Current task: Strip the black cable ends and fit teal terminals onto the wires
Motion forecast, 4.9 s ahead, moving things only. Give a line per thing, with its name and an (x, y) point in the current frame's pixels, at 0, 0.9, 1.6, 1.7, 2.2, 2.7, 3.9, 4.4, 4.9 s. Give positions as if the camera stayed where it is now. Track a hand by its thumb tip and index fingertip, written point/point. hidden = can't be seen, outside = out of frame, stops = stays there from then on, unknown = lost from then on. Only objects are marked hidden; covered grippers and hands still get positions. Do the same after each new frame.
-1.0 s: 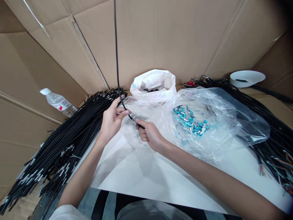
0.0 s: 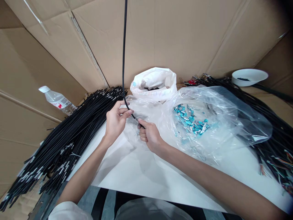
black cable: (124, 61) (123, 62) (122, 63) (121, 64) (119, 63) (118, 63) (128, 64) (125, 63) (106, 72)

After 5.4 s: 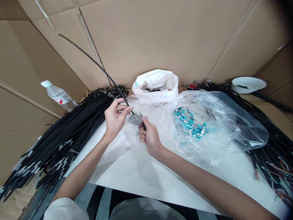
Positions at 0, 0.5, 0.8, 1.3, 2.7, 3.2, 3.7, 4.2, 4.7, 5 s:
black cable: (101, 67) (75, 75) (76, 83) (76, 93) (75, 101) (89, 107) (89, 121) (87, 122) (81, 124) (91, 124)
black thread snips: (143, 123) (139, 126) (139, 125) (140, 125) (143, 123) (148, 110) (154, 104) (153, 99) (158, 133) (160, 136)
left hand: (133, 107)/(127, 101) (135, 108)/(127, 106) (136, 109)/(127, 110) (135, 108)/(127, 107) (134, 106)/(125, 107) (131, 104)/(121, 105) (130, 113)/(120, 116) (124, 115)/(112, 117) (116, 128)/(106, 120) (121, 127)/(110, 121)
right hand: (142, 117)/(141, 128) (137, 118)/(136, 131) (138, 119)/(138, 130) (140, 118)/(140, 129) (142, 117)/(142, 126) (140, 110)/(141, 115) (143, 108)/(148, 111) (144, 104)/(144, 110) (155, 136)/(167, 143) (159, 139)/(167, 144)

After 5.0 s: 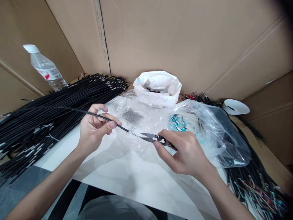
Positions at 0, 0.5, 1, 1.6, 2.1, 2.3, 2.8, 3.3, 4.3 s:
black thread snips: (157, 139) (161, 127) (149, 120) (149, 124) (158, 134) (154, 140) (150, 139) (149, 140) (144, 137)
left hand: (118, 122)/(106, 113) (123, 121)/(111, 114) (126, 121)/(119, 117) (121, 124)/(117, 118) (118, 121)/(109, 112) (119, 122)/(109, 112) (119, 123)/(109, 113) (119, 123)/(107, 118) (120, 124)/(106, 119)
right hand: (156, 142)/(163, 149) (147, 132)/(150, 134) (140, 129)/(142, 135) (138, 131)/(143, 136) (153, 136)/(162, 146) (153, 143)/(160, 151) (149, 143)/(156, 149) (147, 142)/(152, 146) (141, 139)/(145, 144)

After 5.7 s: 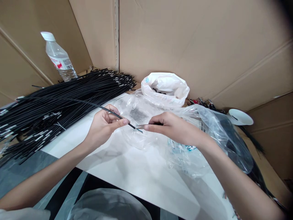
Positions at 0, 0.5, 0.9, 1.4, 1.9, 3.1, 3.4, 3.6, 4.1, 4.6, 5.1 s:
black cable: (92, 103) (91, 101) (92, 101) (89, 101) (87, 104) (85, 97) (89, 96) (91, 96) (90, 98) (92, 96) (87, 105)
black thread snips: (150, 125) (147, 124) (152, 117) (147, 148) (142, 155) (145, 158) stops
left hand: (132, 120)/(117, 115) (131, 119)/(118, 114) (129, 117)/(116, 112) (126, 116)/(114, 110) (127, 119)/(115, 113) (131, 123)/(124, 114) (132, 112)/(126, 108) (134, 112)/(129, 108) (132, 104)/(127, 99) (132, 102)/(129, 99) (130, 116)/(126, 111)
right hand: (144, 126)/(156, 136) (141, 124)/(152, 132) (143, 114)/(150, 124) (152, 148)/(152, 151) (145, 155)/(144, 153) (134, 148)/(133, 151) (141, 127)/(145, 132) (144, 126)/(149, 130) (140, 128)/(145, 124) (203, 133)/(194, 133) (160, 138)/(156, 130)

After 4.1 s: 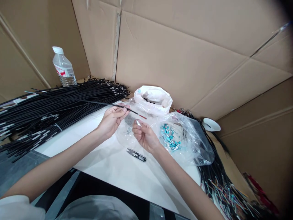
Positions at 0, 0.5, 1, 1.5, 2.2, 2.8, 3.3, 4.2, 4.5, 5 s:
black cable: (95, 102) (98, 101) (96, 107) (92, 111) (90, 113) (90, 114) (89, 117) (78, 120) (81, 116) (87, 108)
left hand: (128, 109)/(124, 105) (128, 107)/(125, 104) (127, 117)/(123, 114) (124, 124)/(120, 119) (121, 125)/(119, 121) (122, 127)/(119, 123) (123, 128)/(117, 125) (122, 126)/(116, 125) (124, 127)/(118, 124) (123, 123)/(117, 123)
right hand: (134, 127)/(138, 125) (182, 134)/(176, 135) (148, 132)/(145, 128) (140, 141)/(138, 137) (141, 140)/(140, 135) (142, 133)/(145, 129) (141, 132)/(144, 129) (136, 132)/(137, 135) (140, 137)/(140, 140) (142, 138)/(139, 142)

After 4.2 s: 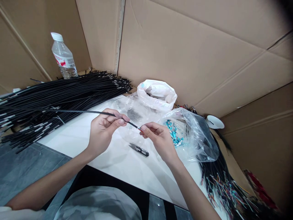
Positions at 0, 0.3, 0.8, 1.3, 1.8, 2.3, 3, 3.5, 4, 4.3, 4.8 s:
black cable: (80, 111) (84, 107) (90, 99) (80, 111) (81, 118) (82, 121) (82, 124) (84, 124) (86, 125) (87, 120) (87, 121)
left hand: (127, 120)/(120, 118) (129, 121)/(122, 118) (128, 117)/(121, 116) (125, 110)/(114, 116) (128, 111)/(116, 120) (126, 112)/(120, 117) (130, 114)/(125, 114) (130, 118)/(131, 118) (133, 118)/(127, 119) (134, 115)/(129, 116) (134, 115)/(131, 117)
right hand: (140, 126)/(141, 130) (145, 132)/(145, 134) (148, 133)/(145, 136) (146, 129)/(145, 135) (142, 121)/(140, 122) (144, 120)/(142, 121) (148, 120)/(150, 131) (152, 121)/(151, 128) (150, 122)/(151, 132) (149, 125)/(150, 137) (152, 122)/(159, 132)

